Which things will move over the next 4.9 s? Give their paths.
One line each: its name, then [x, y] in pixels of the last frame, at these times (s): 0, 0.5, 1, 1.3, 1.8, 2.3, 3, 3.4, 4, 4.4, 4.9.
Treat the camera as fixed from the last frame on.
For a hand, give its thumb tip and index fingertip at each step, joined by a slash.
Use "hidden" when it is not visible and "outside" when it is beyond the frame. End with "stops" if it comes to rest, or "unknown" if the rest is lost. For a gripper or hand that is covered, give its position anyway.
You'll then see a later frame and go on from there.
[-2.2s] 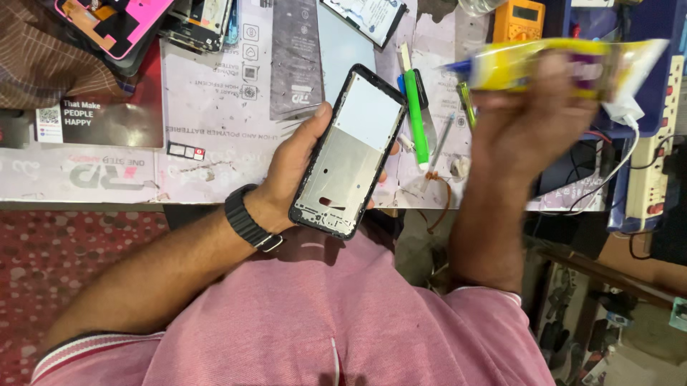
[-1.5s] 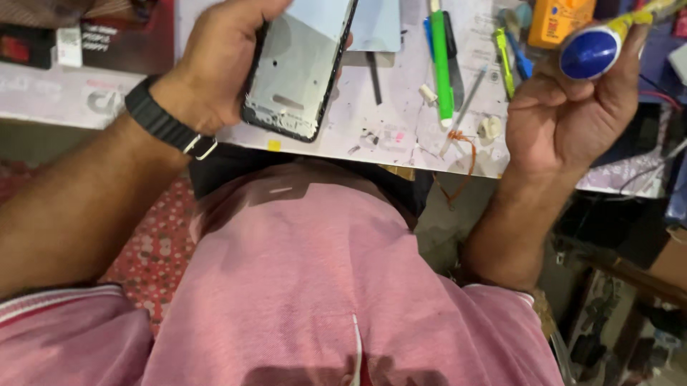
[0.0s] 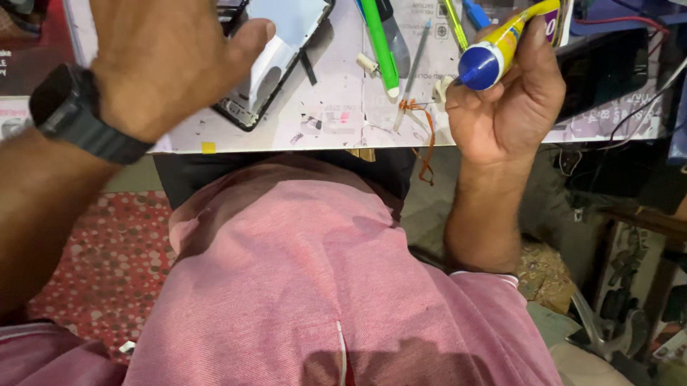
yellow T7000 glue tube: [509, 39] [515, 29] [529, 46] [426, 41] [383, 18] [379, 17] [374, 23] [374, 25] [375, 31] [370, 39] [392, 79]
small white glue cap: [367, 64] [367, 48] [366, 27] [356, 62] [296, 23] [290, 27] [290, 28] [288, 34] [287, 38] [289, 48] [298, 93]
left hand: [269, 31]/[243, 3] [355, 51]/[359, 42] [362, 42]/[362, 25] [365, 68]/[353, 60] [307, 32]/[307, 37] [301, 31]/[305, 44] [300, 35]/[303, 50] [298, 39]/[303, 54] [299, 43]/[302, 58] [300, 51]/[300, 62] [304, 98]/[304, 102]
right hand: [545, 33]/[518, 40] [550, 23]/[525, 28] [544, 48]/[521, 33] [463, 30]/[434, 33] outside/[386, 6] [408, 4]/[384, 19] [406, 7]/[380, 20] [406, 11]/[380, 25] [402, 14]/[377, 25] [399, 22]/[375, 30] [380, 100]/[372, 66]

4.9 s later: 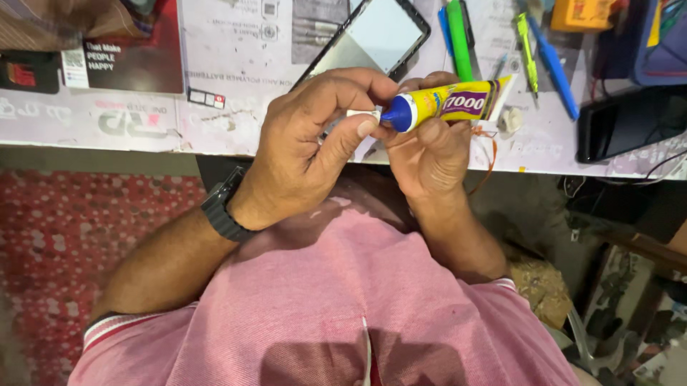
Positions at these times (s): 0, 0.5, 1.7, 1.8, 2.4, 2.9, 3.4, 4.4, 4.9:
yellow T7000 glue tube: [447, 102] [432, 98] [428, 102] stops
small white glue cap: [364, 114] [355, 128] stops
left hand: [370, 120]/[365, 121] [360, 134]/[354, 133] stops
right hand: [433, 122]/[426, 86] [437, 117]/[413, 98] stops

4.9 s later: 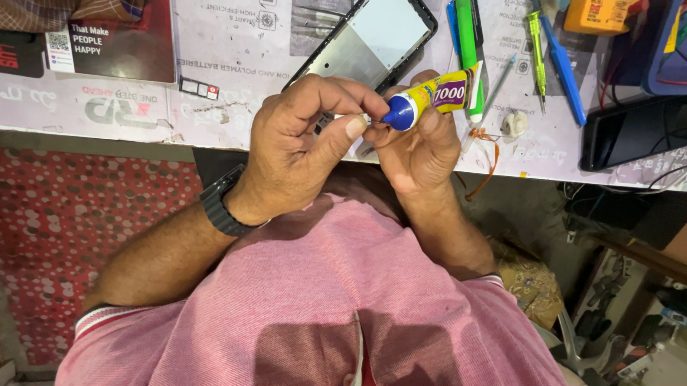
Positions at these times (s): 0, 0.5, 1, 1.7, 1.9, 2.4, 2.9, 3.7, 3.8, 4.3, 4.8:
yellow T7000 glue tube: [433, 96] [434, 96] [435, 95] [433, 93] [433, 94] [435, 97] [435, 103] [420, 94] stops
left hand: [358, 120]/[352, 122] [360, 120]/[352, 122] [361, 120]/[355, 123] [358, 120]/[349, 122] [358, 120]/[349, 122] [360, 120]/[348, 121] [365, 132]/[353, 133] [371, 133]/[357, 131] [372, 133]/[358, 131] [369, 125]/[358, 128] [367, 125]/[357, 127]
right hand: [433, 115]/[417, 91] [433, 114]/[418, 87] [434, 111]/[419, 79] [434, 114]/[418, 89] [433, 115]/[418, 90] [430, 115]/[418, 89] [438, 123]/[414, 98] [433, 115]/[405, 97] [433, 115]/[405, 96] [431, 111]/[401, 91] [429, 111]/[400, 91]

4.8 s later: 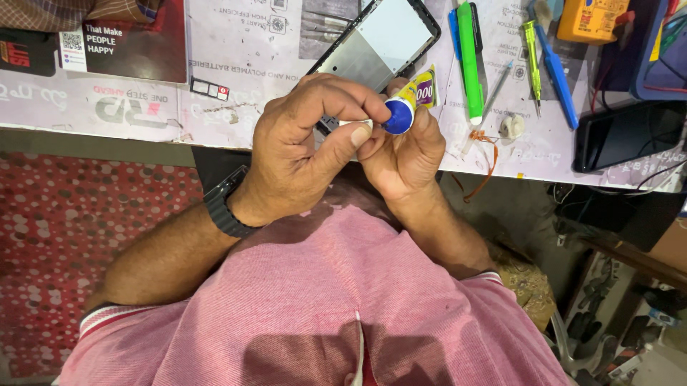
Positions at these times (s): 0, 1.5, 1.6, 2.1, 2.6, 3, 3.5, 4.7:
yellow T7000 glue tube: [412, 96] [459, 113] [458, 112] [453, 114] [444, 125] [446, 124] [485, 107] [574, 112]
small white glue cap: [357, 122] [332, 109] [331, 107] [341, 107] [344, 119] [351, 113] [385, 102] hidden
left hand: [367, 127]/[356, 130] [348, 110]/[339, 115] [349, 108]/[340, 115] [344, 106]/[343, 115] [346, 105]/[352, 119] [362, 120]/[352, 117] [387, 106]/[371, 103] [306, 34]/[268, 11]
right hand: [425, 113]/[397, 93] [422, 128]/[447, 91] [422, 127]/[447, 88] [418, 126]/[446, 91] [403, 137]/[443, 101] [401, 131]/[440, 98] [423, 109]/[441, 81] [539, 106]/[583, 85]

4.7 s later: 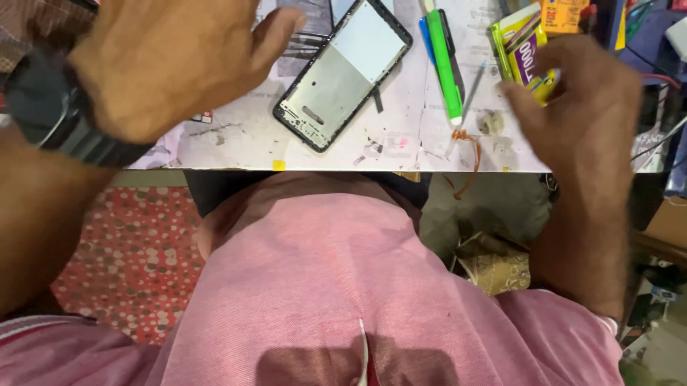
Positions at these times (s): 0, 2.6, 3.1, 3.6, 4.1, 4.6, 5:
black phone frame with metal plate: [342, 73] [342, 73] [342, 73] [342, 73] [330, 48] [331, 56] [323, 56]
pink-backed phone display with flex cable: hidden outside outside [490, 36] [437, 51] [435, 47] [432, 43]
left hand: [288, 18]/[253, 1] outside outside [318, 44]/outside [316, 13]/[290, 18] [319, 3]/[293, 30] [297, 24]/[274, 30]
right hand: [503, 87]/[538, 62] outside unknown

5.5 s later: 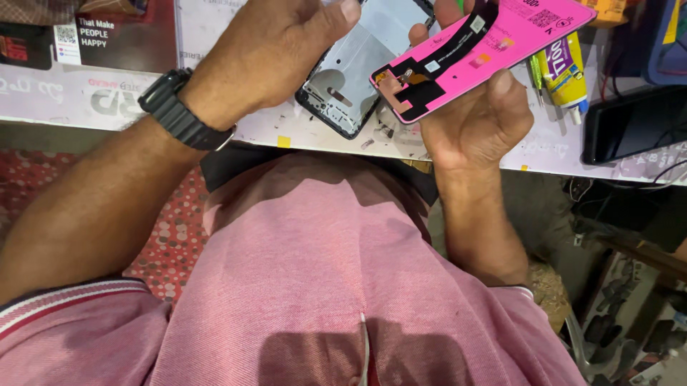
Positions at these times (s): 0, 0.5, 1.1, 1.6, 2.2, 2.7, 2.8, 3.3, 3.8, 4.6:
black phone frame with metal plate: [360, 56] [371, 55] [362, 38] [328, 2] outside outside outside outside [322, 1] [341, 93]
pink-backed phone display with flex cable: [483, 51] [483, 60] [487, 52] [497, 17] [498, 33] [510, 34] [515, 32] [515, 40] [525, 50] [510, 71]
left hand: [353, 8]/[326, 43] [365, 6]/[339, 38] outside outside outside outside outside outside [311, 9]/[320, 25] [382, 63]/[366, 83]
right hand: [502, 78]/[476, 8] [488, 92]/[474, 7] [482, 100]/outside [493, 80]/outside [438, 106]/outside [449, 98]/outside [452, 96]/outside [452, 102]/outside [469, 116]/outside [509, 113]/[496, 17]

